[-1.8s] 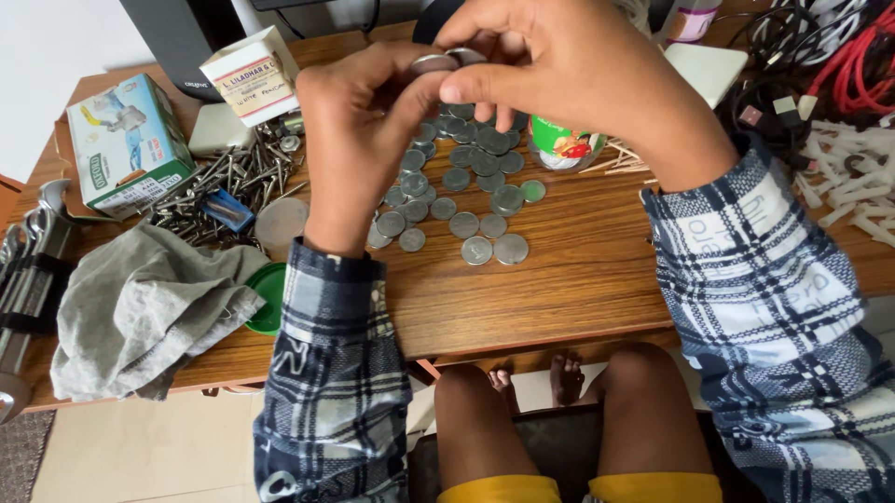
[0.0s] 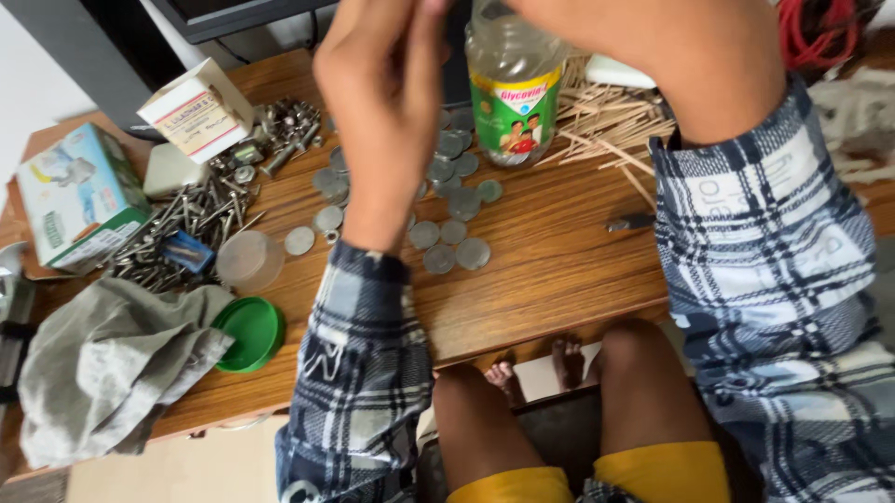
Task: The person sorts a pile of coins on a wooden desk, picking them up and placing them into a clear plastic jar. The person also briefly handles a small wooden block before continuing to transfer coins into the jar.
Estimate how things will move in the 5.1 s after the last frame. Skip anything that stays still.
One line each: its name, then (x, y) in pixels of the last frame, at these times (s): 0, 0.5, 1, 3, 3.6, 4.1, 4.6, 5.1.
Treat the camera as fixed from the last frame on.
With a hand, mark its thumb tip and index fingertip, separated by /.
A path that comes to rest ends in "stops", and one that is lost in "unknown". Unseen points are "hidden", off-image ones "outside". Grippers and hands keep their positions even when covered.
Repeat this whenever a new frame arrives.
left hand: (442, 10)/(437, 1) (340, 110)/(334, 93) (357, 181)/(350, 163) (333, 134)/(327, 123) (355, 124)/(329, 83) (339, 222)/(317, 185) (335, 216)/(317, 185) (336, 199)/(334, 174)

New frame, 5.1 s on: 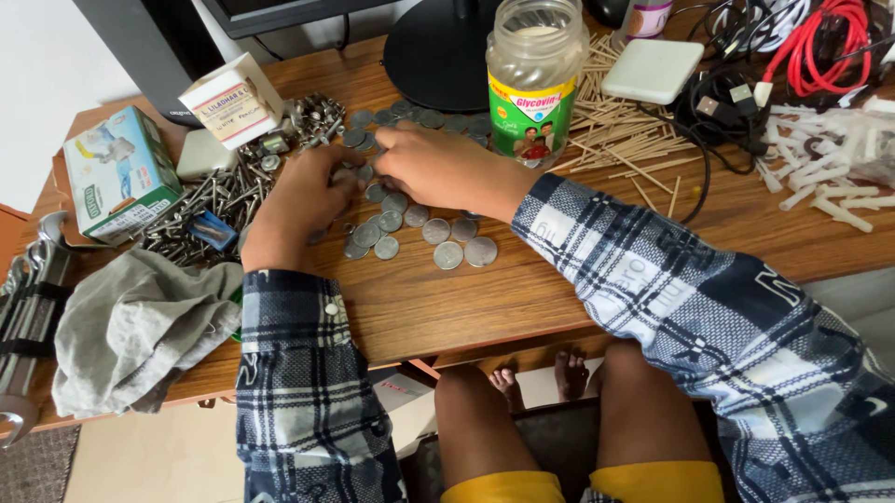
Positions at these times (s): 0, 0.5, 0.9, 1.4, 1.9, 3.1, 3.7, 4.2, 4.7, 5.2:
small bunch of silver coins: (343, 176) (367, 184) (355, 160) (336, 149) hidden (337, 133) (356, 147) (323, 142) (333, 162) (327, 153)
silver coin: hidden hidden hidden hidden hidden (377, 138) (389, 148) (403, 137) hidden hidden
left hand: (356, 183)/(357, 159) (363, 197)/(345, 174) (352, 163)/(341, 156) (349, 158)/(331, 135) (353, 148)/(334, 129) (328, 117)/(338, 127) (335, 122)/(348, 130) (322, 110)/(326, 128) (329, 135)/(325, 136) (347, 138)/(353, 127)
right hand: (399, 182)/(395, 178) (398, 173)/(384, 169) (392, 170)/(391, 167) (385, 159)/(384, 158) (386, 134)/(372, 127) (387, 130)/(371, 122) (380, 140)/(363, 139) (359, 113)/(389, 132) (362, 156)/(379, 147) (357, 145)/(379, 140)

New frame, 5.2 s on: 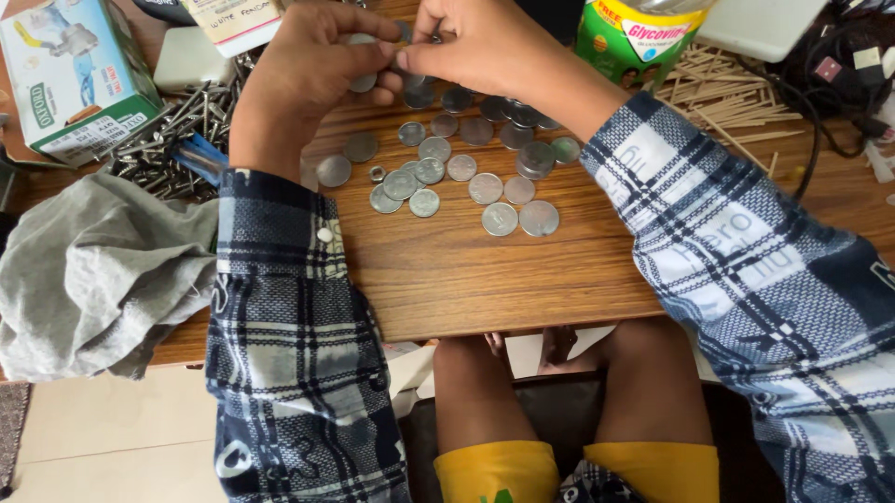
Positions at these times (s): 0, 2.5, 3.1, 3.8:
left hand: (389, 46)/(395, 33) outside outside (429, 118)/(406, 88)
right hand: (399, 57)/(423, 55) outside outside (474, 66)/(471, 62)

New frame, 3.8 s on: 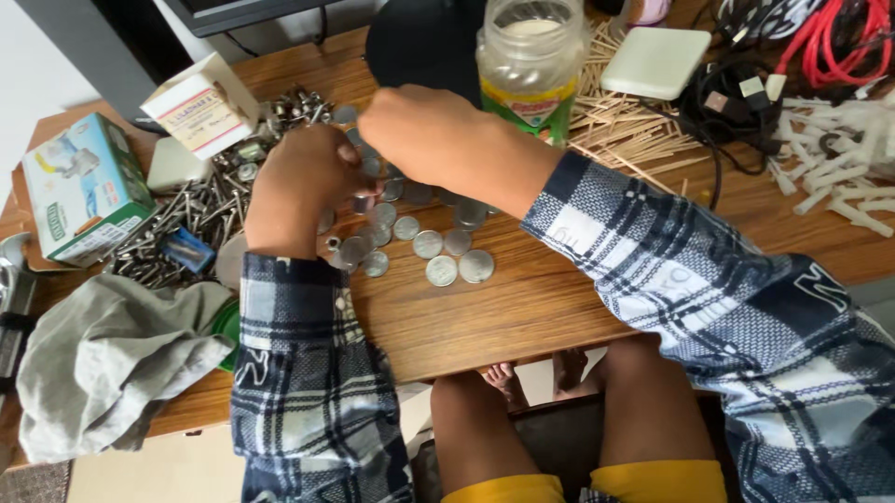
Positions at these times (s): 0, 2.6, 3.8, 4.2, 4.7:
left hand: (371, 191)/(347, 168) outside (376, 209)/(331, 179) (354, 167)/(348, 162) (357, 176)/(349, 170)

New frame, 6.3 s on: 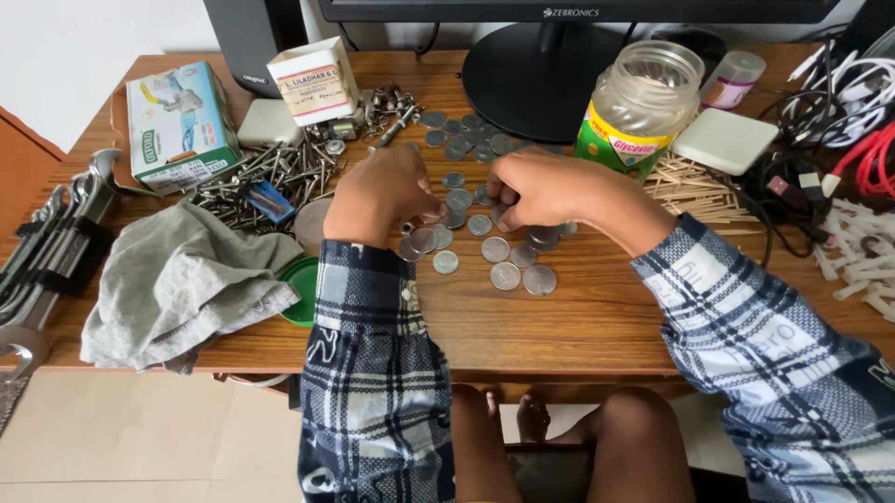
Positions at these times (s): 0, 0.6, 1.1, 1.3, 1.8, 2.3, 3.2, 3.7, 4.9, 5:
left hand: (440, 214)/(417, 197) (430, 213)/(419, 192) (430, 225)/(417, 204) (431, 222)/(421, 205) (436, 219)/(423, 194) (432, 200)/(432, 188) (424, 175)/(410, 175) (430, 172)/(418, 170) (432, 163)/(420, 160) (432, 163)/(420, 163)
right hand: (503, 227)/(497, 195) (501, 230)/(511, 204) (503, 234)/(519, 220) (511, 240)/(512, 214) (557, 270)/(555, 229) (547, 256)/(536, 220) (526, 270)/(556, 258) (532, 304)/(549, 271) (547, 289)/(563, 262) (549, 289)/(566, 261)

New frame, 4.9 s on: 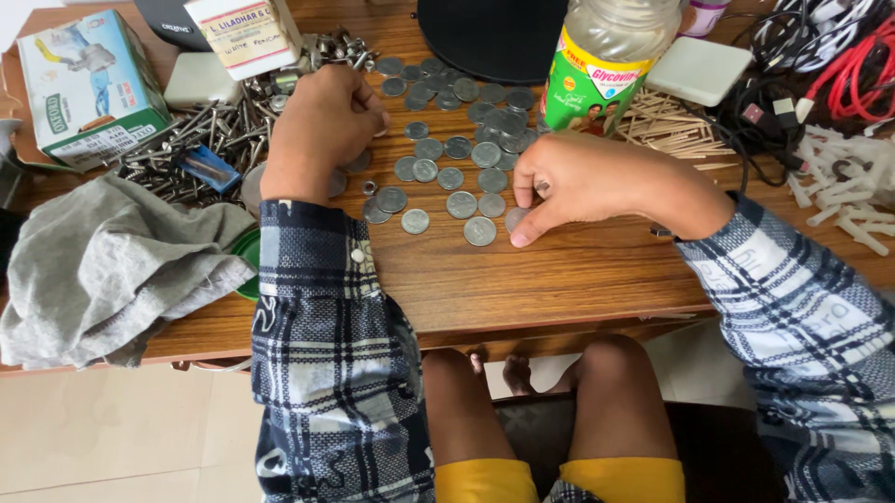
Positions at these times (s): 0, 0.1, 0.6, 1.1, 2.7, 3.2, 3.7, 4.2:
large silver coin: (517, 221) (521, 221) (521, 214) outside hidden hidden hidden hidden
left hand: (383, 115)/(370, 113) (384, 116)/(370, 117) (382, 111)/(365, 109) (412, 25)/(401, 15) (370, 71)/(385, 54) (343, 99)/(337, 96) (363, 134)/(329, 103) (366, 137)/(311, 95)
right hand: (519, 245)/(535, 215) (521, 245)/(538, 214) (515, 235)/(523, 219) outside unknown

